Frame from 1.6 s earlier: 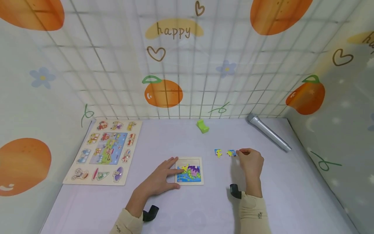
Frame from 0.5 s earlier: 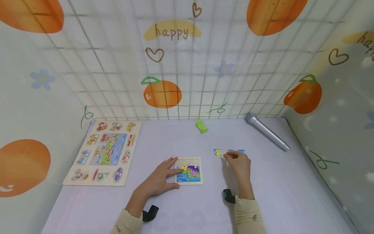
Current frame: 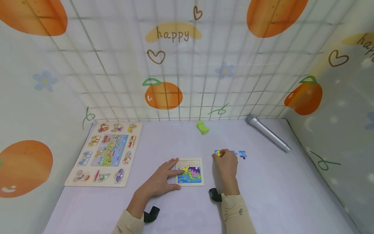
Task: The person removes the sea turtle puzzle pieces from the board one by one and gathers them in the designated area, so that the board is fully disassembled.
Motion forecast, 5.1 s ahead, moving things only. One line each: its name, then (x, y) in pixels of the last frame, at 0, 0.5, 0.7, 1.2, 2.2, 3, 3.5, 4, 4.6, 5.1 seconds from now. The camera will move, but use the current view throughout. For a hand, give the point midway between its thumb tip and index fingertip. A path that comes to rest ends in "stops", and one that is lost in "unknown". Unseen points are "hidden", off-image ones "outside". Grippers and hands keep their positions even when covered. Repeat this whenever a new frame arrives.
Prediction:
right hand: (216, 153) (217, 155) (217, 155) (210, 156) (197, 171) stops

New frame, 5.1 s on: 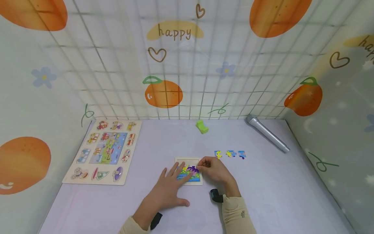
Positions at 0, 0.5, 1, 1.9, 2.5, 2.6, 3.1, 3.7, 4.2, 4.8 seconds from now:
purple and pink turtle shell puzzle piece: (195, 170) (195, 169) (195, 169) (195, 170) (199, 167) (202, 166) (224, 166) (245, 167) stops
right hand: (197, 167) (197, 167) (197, 167) (197, 167) (201, 165) (205, 164) (227, 164) (246, 164) stops

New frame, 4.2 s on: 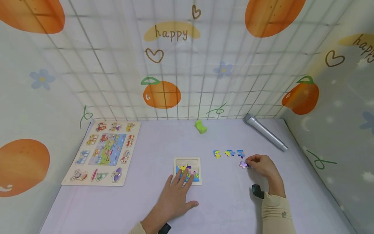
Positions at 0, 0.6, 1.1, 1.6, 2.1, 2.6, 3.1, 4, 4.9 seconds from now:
left hand: (195, 188) (195, 188) (195, 188) (195, 188) (193, 186) (189, 185) (187, 186) stops
right hand: (246, 162) (246, 161) (247, 162) (246, 161) (245, 160) (235, 159) (220, 160) (190, 169) (188, 168)

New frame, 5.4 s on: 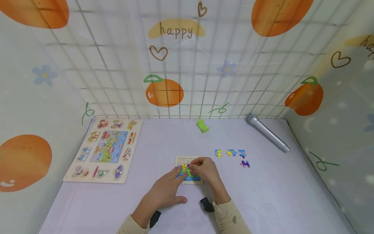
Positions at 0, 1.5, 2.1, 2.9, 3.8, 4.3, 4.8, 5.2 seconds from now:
yellow, green and purple turtle body puzzle piece: (189, 168) (206, 163) (229, 162) (233, 162) stops
right hand: (190, 165) (207, 159) (230, 159) (235, 160) (235, 159) (236, 158) (233, 158) (233, 160)

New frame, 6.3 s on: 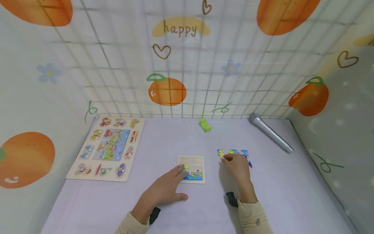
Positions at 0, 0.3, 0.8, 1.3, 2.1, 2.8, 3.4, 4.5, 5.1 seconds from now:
blue and yellow turtle neck puzzle piece: (185, 168) (185, 168) (185, 168) (185, 168) (184, 168) (184, 168) (184, 168) (210, 162) (222, 164)
right hand: (222, 159) (209, 161) (190, 166) (186, 168) (187, 168) (185, 167) (185, 166) (211, 160) (223, 162)

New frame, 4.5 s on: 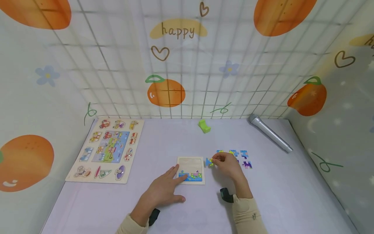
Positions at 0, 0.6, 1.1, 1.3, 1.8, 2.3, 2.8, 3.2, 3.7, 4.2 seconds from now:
blue and yellow turtle neck puzzle piece: (209, 162) (222, 164) (223, 165) (223, 165) (223, 165) (223, 165) (223, 165) (222, 165) hidden hidden
right hand: (211, 160) (223, 163) (224, 162) (224, 162) (224, 163) (223, 162) (223, 162) (221, 161) (205, 165) (199, 171)

